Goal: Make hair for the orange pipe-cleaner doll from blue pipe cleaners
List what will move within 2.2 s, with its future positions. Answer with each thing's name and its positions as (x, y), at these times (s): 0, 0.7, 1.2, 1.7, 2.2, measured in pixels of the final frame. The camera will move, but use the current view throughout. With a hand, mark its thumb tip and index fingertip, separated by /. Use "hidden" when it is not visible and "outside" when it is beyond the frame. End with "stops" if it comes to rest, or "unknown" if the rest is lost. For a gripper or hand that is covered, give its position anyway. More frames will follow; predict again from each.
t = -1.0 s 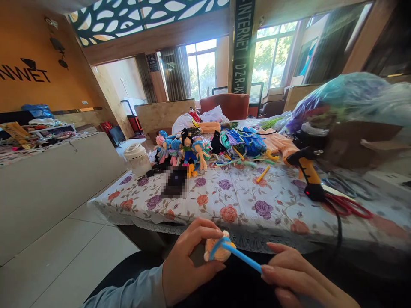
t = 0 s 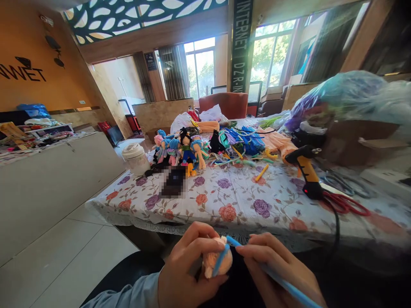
orange pipe-cleaner doll: (217, 259) (213, 264) (205, 244) (182, 243) (183, 237)
long blue pipe cleaner: (270, 272) (246, 271) (229, 269) (220, 276) (208, 268)
left hand: (225, 271)/(227, 249) (223, 264)/(224, 255) (212, 247)/(214, 239) (188, 242)/(188, 237) (186, 236)/(185, 228)
right hand: (249, 257)/(242, 257) (232, 256)/(231, 267) (234, 272)/(240, 290) (194, 249)/(193, 255) (181, 251)/(181, 254)

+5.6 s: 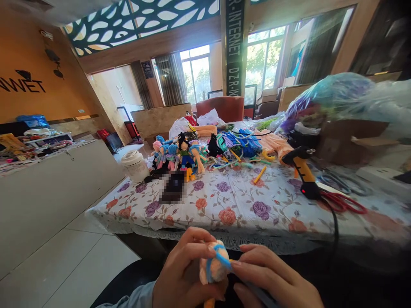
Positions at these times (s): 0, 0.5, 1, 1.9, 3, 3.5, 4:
orange pipe-cleaner doll: (213, 269) (214, 265) (208, 260) (201, 253) (203, 247) (203, 247) (199, 232)
long blue pipe cleaner: (247, 281) (244, 277) (229, 283) (215, 280) (211, 245) (212, 244) (240, 253)
left hand: (226, 294)/(218, 257) (212, 257)/(207, 234) (209, 246)/(204, 230) (205, 235)/(198, 227) (202, 230)/(199, 228) (201, 232)/(199, 228) (192, 217)/(189, 211)
right hand: (239, 276)/(232, 272) (239, 266)/(233, 265) (227, 267)/(215, 264) (221, 269)/(209, 264) (217, 247)/(216, 255) (217, 247)/(218, 257) (237, 241)/(243, 248)

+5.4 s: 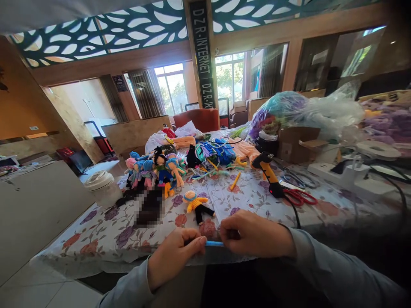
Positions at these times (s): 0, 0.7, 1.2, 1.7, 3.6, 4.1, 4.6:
long blue pipe cleaner: (215, 244) (217, 252) (217, 250) (225, 225) hidden hidden (210, 175)
red-handled scissors: (297, 194) (297, 194) (297, 194) (297, 194) hidden hidden (228, 196)
left hand: (208, 238)/(205, 256) (214, 253)/(217, 258) (217, 255)/(217, 259) (211, 243)/(208, 248) unknown
right hand: (233, 240)/(230, 250) (225, 247)/(223, 253) (221, 244)/(224, 249) (281, 177)/(279, 174) unknown

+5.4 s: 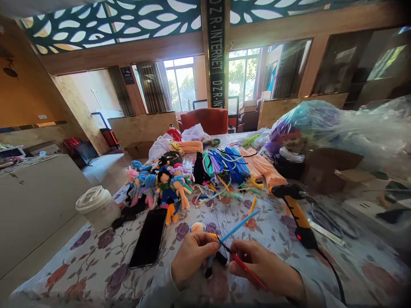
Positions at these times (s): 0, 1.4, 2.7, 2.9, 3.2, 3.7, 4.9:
orange pipe-cleaner doll: (207, 242) (207, 242) (207, 242) (207, 242) (205, 241) (209, 247) (215, 250)
long blue pipe cleaner: (236, 228) (242, 227) (248, 227) stops
short blue pipe cleaner piece: hidden (217, 239) (236, 266) (237, 267) (239, 258) (238, 249) (228, 239)
red-handled scissors: (241, 264) (258, 254) (252, 244) stops
left hand: (221, 246)/(220, 251) (219, 247)/(215, 249) (238, 259)/(227, 277) (239, 262)/(227, 275) (202, 227)/(200, 227) (204, 238)/(200, 232) (219, 253)/(223, 238)
right hand: (230, 268)/(235, 267) (255, 251)/(248, 245) (243, 265)/(248, 275) (242, 264)/(249, 276) (247, 258)/(251, 270) (249, 251)/(250, 260) (240, 248)/(239, 255)

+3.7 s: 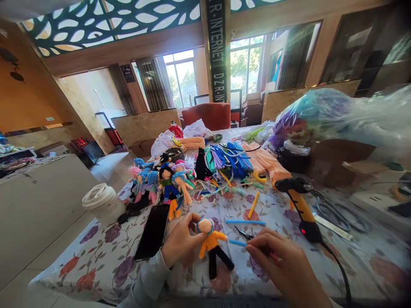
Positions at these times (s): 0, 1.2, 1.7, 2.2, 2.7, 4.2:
orange pipe-cleaner doll: (211, 240) (216, 243) (222, 259) (224, 261) (224, 268) (225, 267)
short blue pipe cleaner piece: (238, 243) (227, 233) (223, 232) (227, 228) (229, 238) (230, 241)
left hand: (205, 233)/(201, 226) (218, 247)/(222, 232) (220, 250)/(212, 226) (220, 253)/(214, 228) (222, 260)/(217, 233) (227, 264)/(221, 234)
right hand: (249, 245)/(251, 254) (240, 242)/(238, 249) (240, 248)/(231, 249) (244, 239)/(241, 232) (242, 244)/(234, 244) (241, 254)/(241, 264)

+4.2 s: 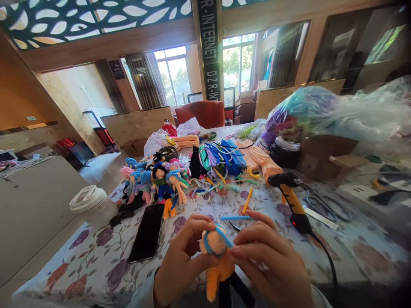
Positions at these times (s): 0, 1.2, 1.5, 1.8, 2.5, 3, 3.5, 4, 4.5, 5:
orange pipe-cleaner doll: (219, 264) (202, 239) (194, 238) (196, 239) (197, 238) (200, 231) (200, 236) stops
long blue pipe cleaner: (238, 218) (238, 218) (238, 218) (238, 218) (238, 218) (238, 218) (234, 221) (223, 218) (203, 227) (198, 236)
short blue pipe cleaner piece: (224, 237) (228, 212) (212, 228) (222, 263) (217, 249) (214, 205) stops
left hand: (221, 261)/(215, 231) (199, 228)/(197, 210) (187, 225)/(189, 207) (189, 227)/(191, 208) (195, 228)/(193, 209) (198, 236)/(199, 213) (198, 225)/(197, 211) (199, 219)/(199, 214) (201, 219)/(198, 223) (194, 217)/(189, 221)
right hand: (235, 249)/(235, 259) (235, 221)/(233, 226) (218, 227)/(211, 229) (231, 233)/(225, 234) (226, 244)/(225, 248) (224, 200)/(222, 201) (248, 217)/(243, 218) (238, 215)/(238, 222) (226, 229)/(224, 234) (218, 207)/(217, 209)

